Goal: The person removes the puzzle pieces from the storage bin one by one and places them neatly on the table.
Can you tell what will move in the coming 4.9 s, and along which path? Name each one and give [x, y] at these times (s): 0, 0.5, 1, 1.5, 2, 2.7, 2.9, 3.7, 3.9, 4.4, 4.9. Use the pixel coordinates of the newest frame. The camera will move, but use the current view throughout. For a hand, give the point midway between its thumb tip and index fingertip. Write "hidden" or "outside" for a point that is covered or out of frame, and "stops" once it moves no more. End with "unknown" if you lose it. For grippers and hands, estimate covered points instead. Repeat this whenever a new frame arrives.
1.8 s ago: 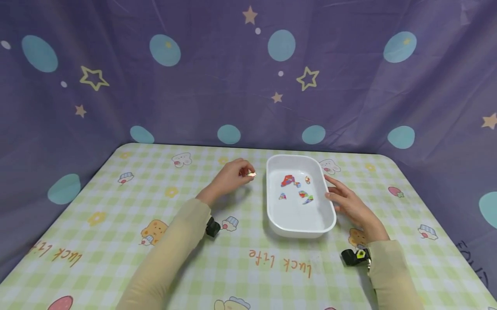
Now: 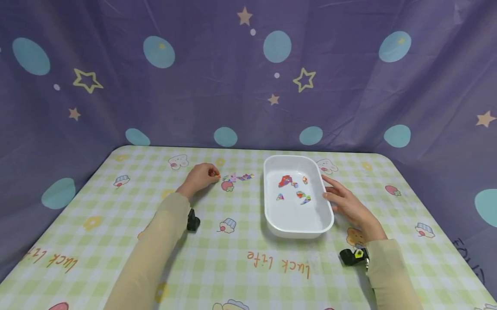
left hand: [214, 177] [214, 176] [229, 170] [253, 171] [273, 180] [283, 194] [279, 196] [277, 201] [277, 201] [281, 199] [283, 195]

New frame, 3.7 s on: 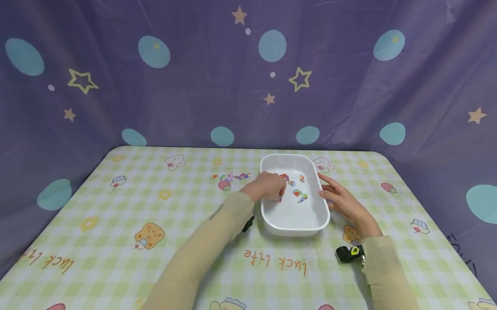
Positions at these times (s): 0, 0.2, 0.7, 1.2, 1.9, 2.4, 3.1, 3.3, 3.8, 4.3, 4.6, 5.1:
small blue and purple triangular puzzle piece: hidden hidden [283, 197] [285, 193] [282, 176] [269, 171] [240, 169] [232, 169] [215, 172] [207, 175] stops
left hand: [273, 199] [274, 199] [278, 198] [280, 194] [276, 178] [266, 172] [237, 170] [229, 170] [211, 171] [202, 174] [199, 175] [199, 177]

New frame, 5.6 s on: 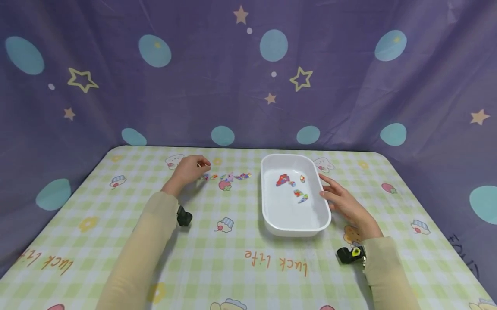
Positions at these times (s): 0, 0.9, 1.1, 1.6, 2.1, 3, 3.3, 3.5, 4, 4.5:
large red puzzle piece: [283, 179] [283, 179] [283, 179] [283, 179] [283, 179] [285, 180] [285, 181] [287, 179] [290, 173] [288, 169]
left hand: [204, 166] [248, 164] [260, 167] [273, 170] [281, 175] [275, 180] [279, 180] [281, 180] [285, 175] [283, 169]

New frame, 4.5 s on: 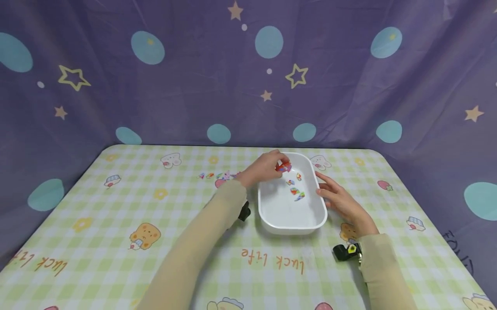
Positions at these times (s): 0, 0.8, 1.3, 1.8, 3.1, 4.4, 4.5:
large red puzzle piece: [284, 167] [262, 163] [246, 170] [242, 180] stops
left hand: [279, 167] [257, 164] [242, 170] [239, 182] [245, 176] [282, 178] [285, 180]

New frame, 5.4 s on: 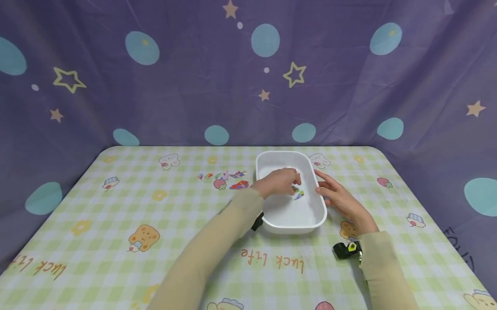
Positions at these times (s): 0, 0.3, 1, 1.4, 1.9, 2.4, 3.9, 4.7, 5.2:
rounded orange and turquoise puzzle piece: [294, 189] [294, 189] [292, 190] [289, 187] [282, 182] [269, 178] [223, 186] stops
left hand: [291, 190] [288, 193] [286, 196] [285, 191] [277, 184] [264, 179] [221, 187] [221, 187] [229, 179]

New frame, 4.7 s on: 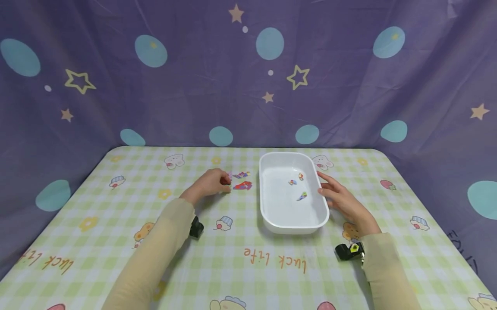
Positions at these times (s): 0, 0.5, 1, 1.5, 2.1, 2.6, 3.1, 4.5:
left hand: [225, 187] [233, 179] [250, 172] [271, 169] [290, 189] [296, 194] [297, 201] [294, 201]

